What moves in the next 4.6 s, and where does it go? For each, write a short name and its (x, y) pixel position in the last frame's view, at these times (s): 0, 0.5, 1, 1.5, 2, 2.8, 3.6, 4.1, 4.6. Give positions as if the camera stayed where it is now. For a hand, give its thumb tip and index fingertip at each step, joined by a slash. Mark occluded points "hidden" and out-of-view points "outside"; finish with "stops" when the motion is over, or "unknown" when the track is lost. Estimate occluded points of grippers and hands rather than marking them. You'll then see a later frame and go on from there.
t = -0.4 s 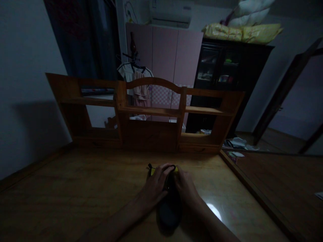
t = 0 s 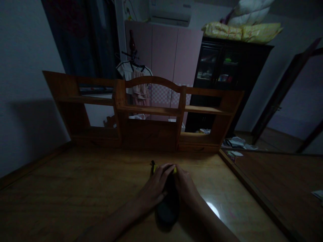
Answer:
left hand: (163, 189)/(175, 167) (171, 190)/(172, 168) (171, 187)/(169, 165) (167, 181)/(165, 162) (162, 182)/(175, 173) (172, 190)/(173, 173) (169, 185)/(168, 174) (170, 186)/(166, 173) (171, 188)/(166, 174)
right hand: (176, 176)/(171, 169) (174, 178)/(169, 165) (172, 177)/(169, 162) (171, 177)/(165, 168) (167, 175)/(165, 168) (173, 175)/(170, 171) (171, 176)/(169, 167) (172, 170)/(168, 169) (179, 167)/(169, 172)

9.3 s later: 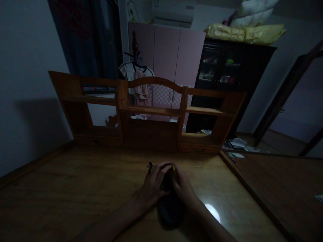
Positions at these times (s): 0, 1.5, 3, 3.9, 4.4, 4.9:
yellow and grey cloth: (171, 202) (172, 193) (172, 199) (168, 198) stops
left hand: (171, 188)/(172, 166) (165, 182)/(174, 167) (161, 182)/(169, 168) (165, 183)/(172, 168) (168, 183)/(171, 168) (165, 187)/(169, 167)
right hand: (172, 175)/(168, 164) (179, 176)/(173, 165) (171, 174)/(168, 172) (174, 176)/(173, 163) (175, 175)/(173, 170) (174, 176)/(171, 168)

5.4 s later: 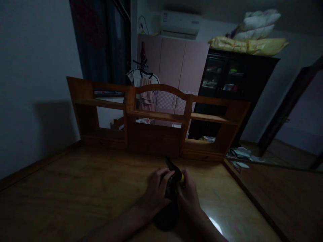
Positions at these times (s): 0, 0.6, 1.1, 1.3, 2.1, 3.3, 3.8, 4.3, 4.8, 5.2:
small clear glass jar: (169, 184) (169, 184) (169, 184) (169, 183) (169, 185) (168, 182) (167, 180) (164, 179) (164, 175) (163, 173)
yellow and grey cloth: (170, 205) (170, 204) (170, 205) (170, 205) (169, 205) (172, 196) (173, 192) (170, 204) (169, 205) (172, 206)
left hand: (169, 195)/(173, 173) (170, 196)/(173, 172) (173, 196)/(174, 172) (174, 194)/(174, 172) (177, 197)/(179, 176) (170, 190)/(176, 172) (174, 189)/(173, 169) (171, 186)/(166, 169) (173, 184)/(163, 163) (171, 182)/(162, 162)
right hand: (177, 182)/(177, 177) (178, 182)/(179, 177) (177, 182)/(175, 171) (177, 183)/(175, 169) (175, 180)/(172, 173) (177, 182)/(176, 168) (177, 184)/(174, 168) (174, 183)/(169, 174) (175, 178)/(170, 178) (177, 176)/(172, 180)

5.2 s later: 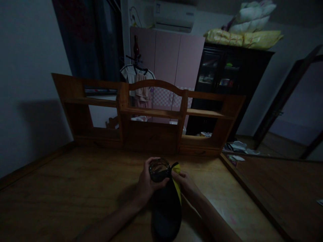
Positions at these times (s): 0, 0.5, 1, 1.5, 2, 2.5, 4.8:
small clear glass jar: (159, 170) (161, 173) (163, 182) (164, 182) (164, 179) (164, 181) hidden
yellow and grey cloth: (168, 202) (167, 202) (166, 207) (166, 205) (167, 205) (164, 204) (164, 172)
left hand: (168, 178)/(157, 160) (168, 183)/(161, 161) (167, 192)/(176, 172) (167, 192)/(174, 170) (171, 190)/(168, 166) (169, 192)/(172, 167) (168, 179)/(166, 169)
right hand: (173, 172)/(169, 176) (172, 173)/(167, 175) (169, 181)/(169, 172) (170, 175)/(169, 178) (175, 172)/(170, 173) (171, 177)/(169, 169) unknown

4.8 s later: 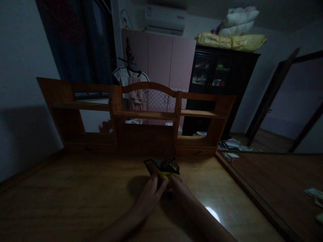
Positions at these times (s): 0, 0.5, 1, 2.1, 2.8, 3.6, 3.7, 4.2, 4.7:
small clear glass jar: hidden (162, 169) (161, 172) (163, 180) (167, 176) (163, 178) stops
yellow and grey cloth: (160, 175) (158, 176) (158, 179) (157, 175) (157, 176) (155, 180) (154, 180) (155, 181) (155, 168)
left hand: (165, 181)/(162, 171) (157, 174)/(157, 173) (158, 175)/(156, 171) (161, 179)/(159, 169) (161, 175)/(162, 175) (160, 179)/(160, 178) (160, 179)/(159, 177) (158, 174)/(155, 168) (159, 177)/(159, 164)

